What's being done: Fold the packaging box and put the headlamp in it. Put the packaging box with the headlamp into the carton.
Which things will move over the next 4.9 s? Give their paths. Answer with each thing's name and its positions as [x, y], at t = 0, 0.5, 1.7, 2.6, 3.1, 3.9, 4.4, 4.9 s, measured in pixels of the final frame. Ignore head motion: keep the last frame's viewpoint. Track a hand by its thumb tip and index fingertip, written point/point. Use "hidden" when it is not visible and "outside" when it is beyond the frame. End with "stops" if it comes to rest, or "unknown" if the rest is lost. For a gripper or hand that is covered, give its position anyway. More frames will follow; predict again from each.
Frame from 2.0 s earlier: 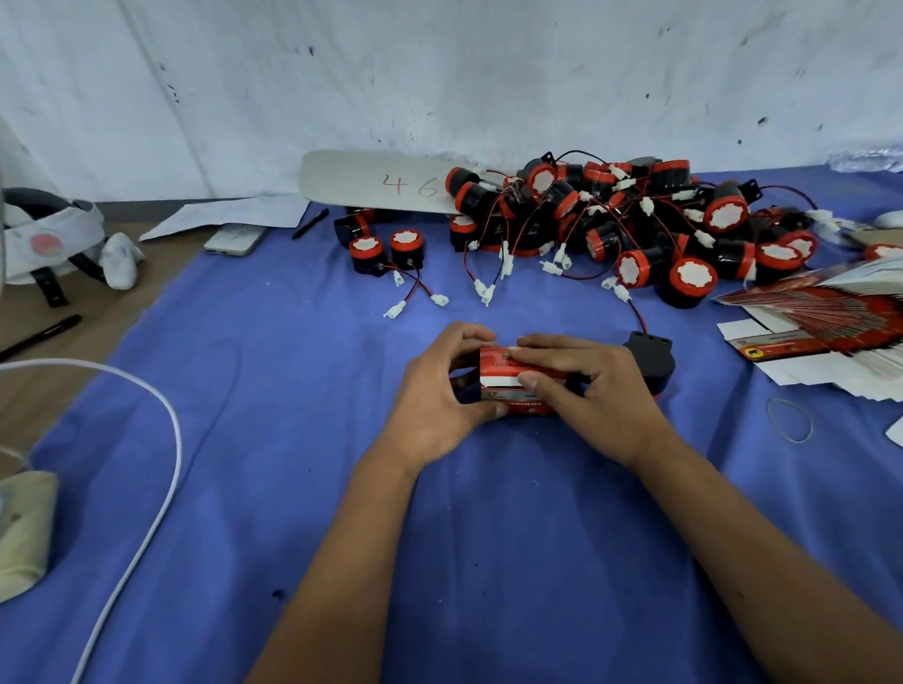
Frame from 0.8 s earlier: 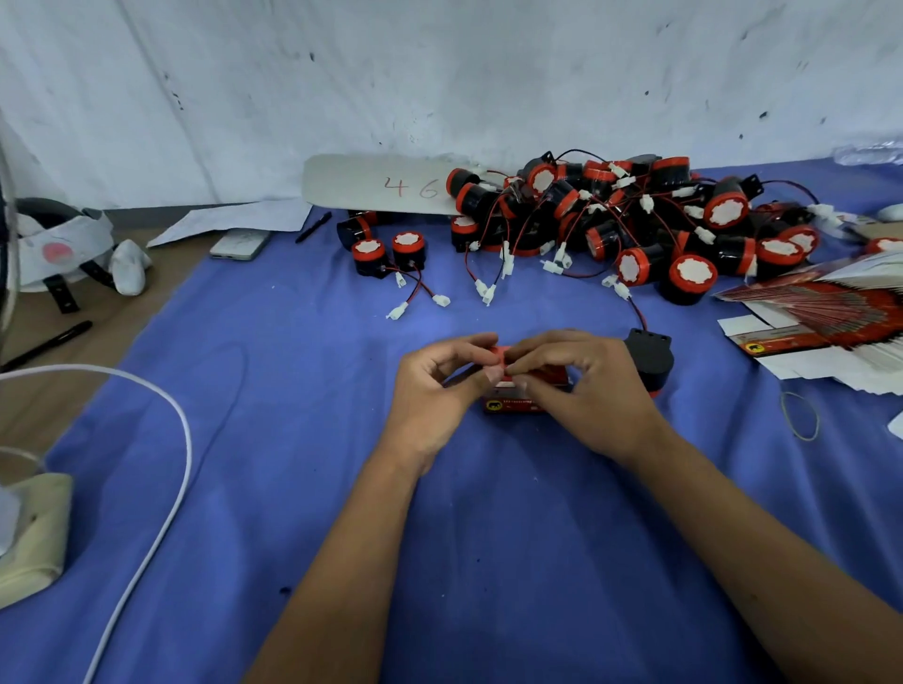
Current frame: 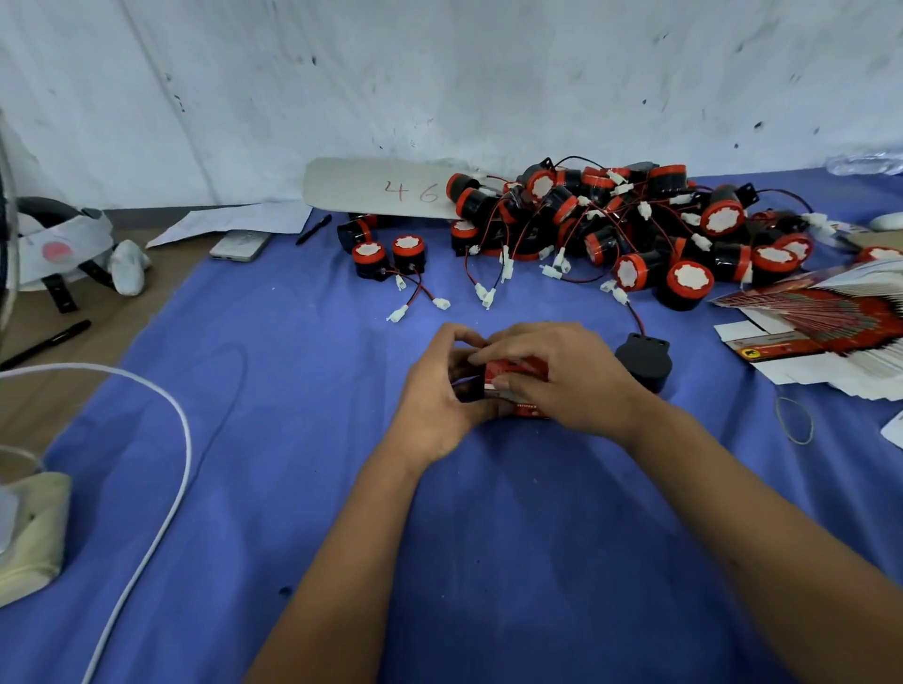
red packaging box: [515, 385] [519, 384] [529, 366] [557, 381] [552, 381] outside hidden hidden
left hand: [508, 407]/[482, 352] [515, 407]/[480, 351] [525, 393]/[507, 299] [546, 366]/[548, 335] [544, 361]/[546, 342] outside unknown
right hand: [494, 382]/[477, 367] [505, 384]/[481, 378] [508, 359]/[509, 331] [548, 346]/[553, 337] [560, 336]/[560, 336] outside unknown

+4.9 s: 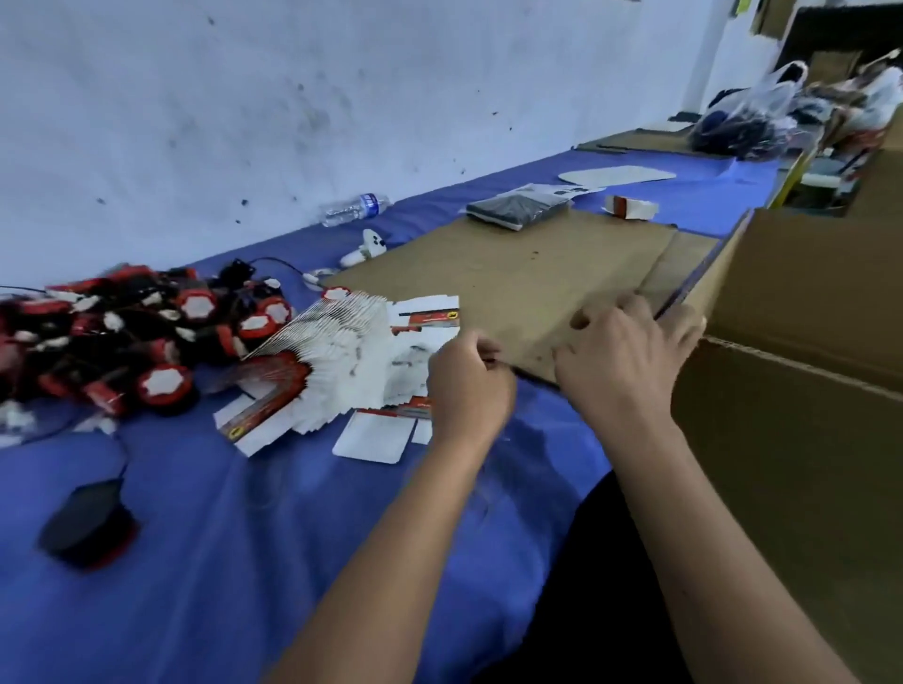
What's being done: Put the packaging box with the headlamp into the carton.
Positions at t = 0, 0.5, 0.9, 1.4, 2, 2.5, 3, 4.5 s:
red packaging box: hidden hidden [242, 335] outside outside outside outside outside
left hand: [491, 371]/[502, 353] [297, 325]/[289, 326] [297, 352]/[315, 338] outside outside outside outside outside
right hand: [572, 349]/[580, 339] [312, 341]/[282, 302] [326, 337]/[320, 333] outside outside outside outside outside

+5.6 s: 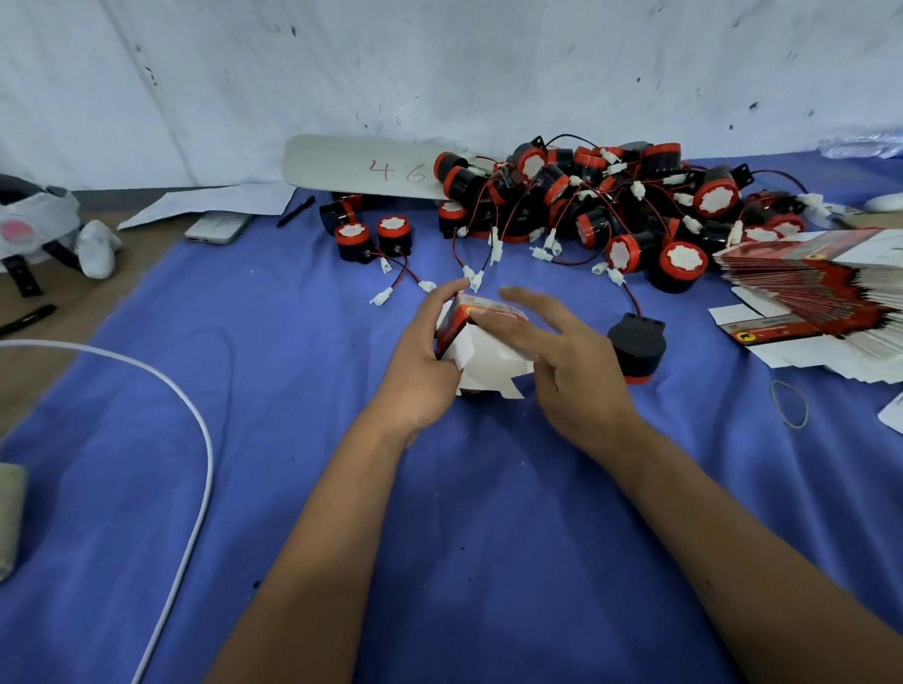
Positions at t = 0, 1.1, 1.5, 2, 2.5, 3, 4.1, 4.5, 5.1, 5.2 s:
red packaging box: [484, 346] [483, 327] [481, 335] [513, 328] [498, 335] [523, 331] [527, 334] [509, 337] [504, 313] [499, 314]
left hand: [450, 363]/[470, 285] [458, 324]/[451, 270] [472, 340]/[480, 294] [474, 287]/[486, 249] [479, 306]/[467, 264] [487, 318]/[507, 274] [491, 320]/[506, 284] [469, 308]/[496, 286] [515, 316]/[500, 304] [483, 311]/[483, 312]
right hand: [555, 354]/[480, 303] [511, 333]/[511, 289] [517, 327]/[508, 292] [534, 322]/[528, 278] [514, 327]/[502, 294] [506, 341]/[519, 300] [522, 348]/[521, 306] [511, 356]/[514, 311] [508, 388]/[485, 356] [516, 369]/[491, 340]

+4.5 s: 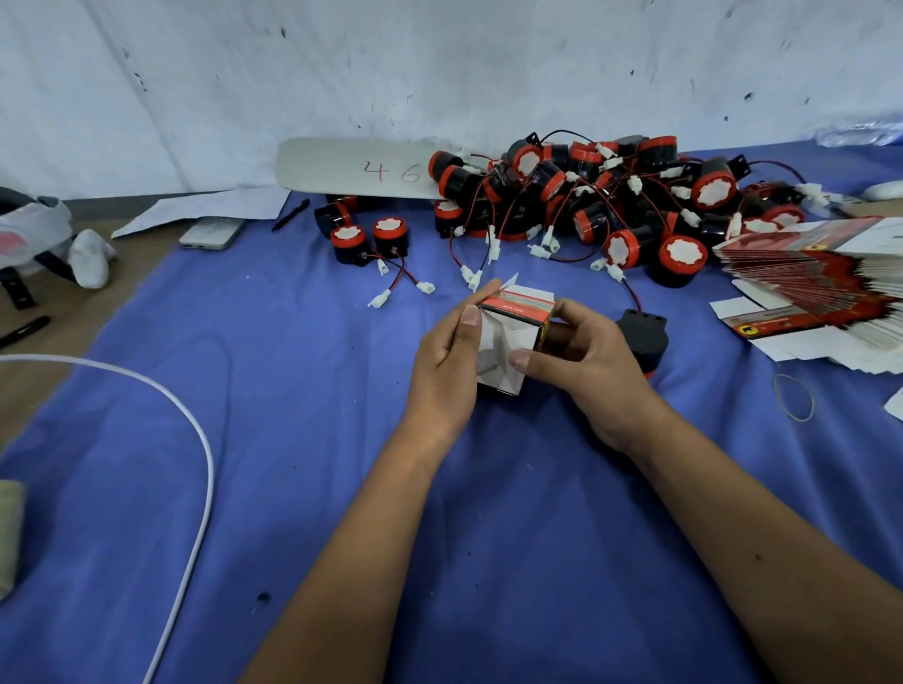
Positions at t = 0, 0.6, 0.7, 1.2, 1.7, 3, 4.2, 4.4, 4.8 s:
red packaging box: [509, 337] [504, 314] [499, 315] [492, 342] [475, 330] [494, 360] [487, 334] [488, 333] [495, 341]
black and red headlamp: [642, 341] [642, 341] [642, 341] [604, 330] [565, 314] [476, 319] [488, 337] [487, 336] [492, 345]
left hand: [469, 309]/[495, 286] [515, 317]/[500, 304] [483, 312]/[483, 313] [441, 336]/[457, 337] [430, 326]/[429, 326] [448, 337]/[468, 330] [470, 332]/[475, 337] [462, 327]/[477, 334] [463, 332]/[487, 325]
right hand: [513, 357]/[514, 311] [510, 390]/[487, 357] [518, 370]/[492, 342] [569, 339]/[593, 300] [541, 333]/[564, 293] [474, 336]/[484, 290] [486, 316]/[523, 346] [502, 317]/[521, 309] [523, 322]/[516, 317]

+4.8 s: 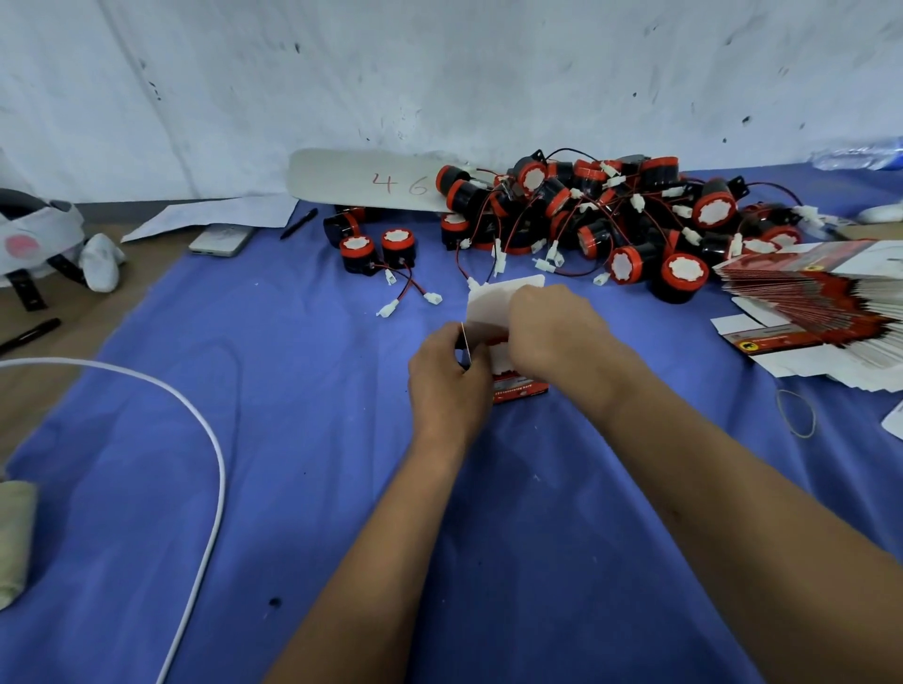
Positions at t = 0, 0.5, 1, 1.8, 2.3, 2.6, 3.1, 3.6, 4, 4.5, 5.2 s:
red packaging box: [504, 353] [488, 342] [485, 340] [498, 355] [493, 350] [488, 348] [503, 338] [505, 357] [512, 353] [534, 363] [528, 385]
black and red headlamp: [501, 357] [491, 358] [496, 358] [505, 357] hidden hidden hidden hidden hidden [532, 362] hidden
left hand: [472, 343]/[496, 337] [466, 328]/[486, 363] [471, 338]/[469, 368] [491, 343]/[490, 333] [497, 341]/[488, 337] [494, 341]/[484, 345] [490, 350]/[482, 353] [496, 359]/[491, 351] [490, 376]/[506, 346] [508, 354]/[506, 346] [475, 365]/[510, 369]
right hand: [531, 334]/[525, 330] [518, 338]/[506, 339] [506, 343]/[508, 321] [520, 313]/[508, 299] [528, 323]/[515, 329] [509, 330]/[502, 340] [465, 314]/[494, 355] [485, 343]/[492, 348] [499, 366]/[504, 384] [611, 288]/[597, 300] [530, 392]/[520, 361]

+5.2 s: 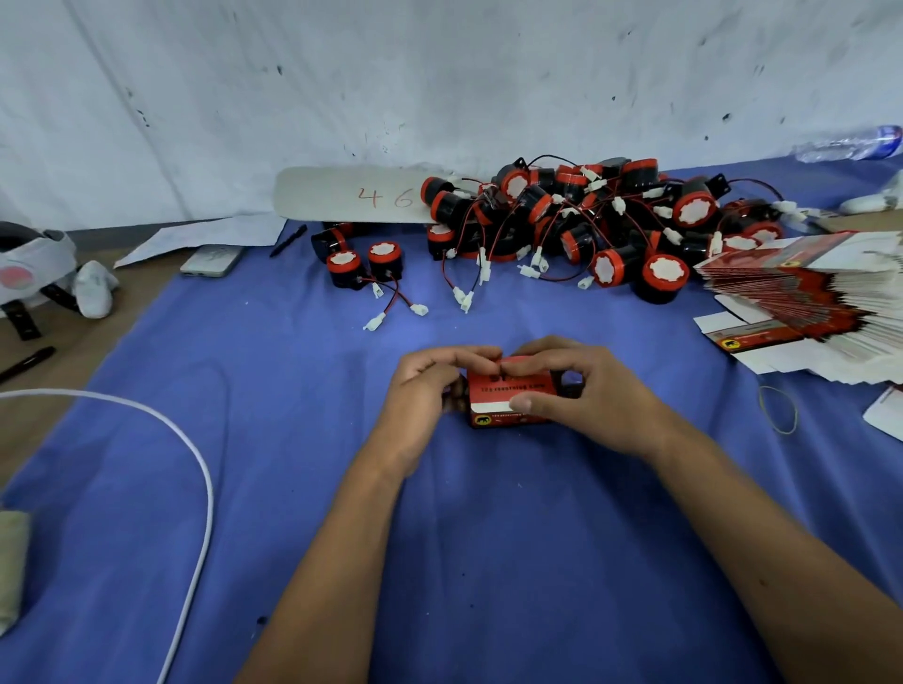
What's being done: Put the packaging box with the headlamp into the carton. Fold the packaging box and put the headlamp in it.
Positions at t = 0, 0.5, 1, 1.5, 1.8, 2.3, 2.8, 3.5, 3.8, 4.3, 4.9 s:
red packaging box: [509, 394] [510, 389] [515, 389] [514, 387] [506, 384] [511, 384] [507, 379] outside hidden hidden hidden
left hand: [458, 376]/[492, 378] [506, 420]/[494, 356] [516, 427]/[504, 355] [516, 425]/[506, 360] [519, 419]/[497, 355] [502, 394]/[497, 375] [504, 401]/[495, 387] outside unknown
right hand: [509, 401]/[501, 370] [513, 394]/[505, 365] [500, 416]/[495, 365] [507, 385]/[500, 355] [516, 387]/[483, 364] [536, 384]/[515, 371] [533, 405]/[506, 377] outside unknown

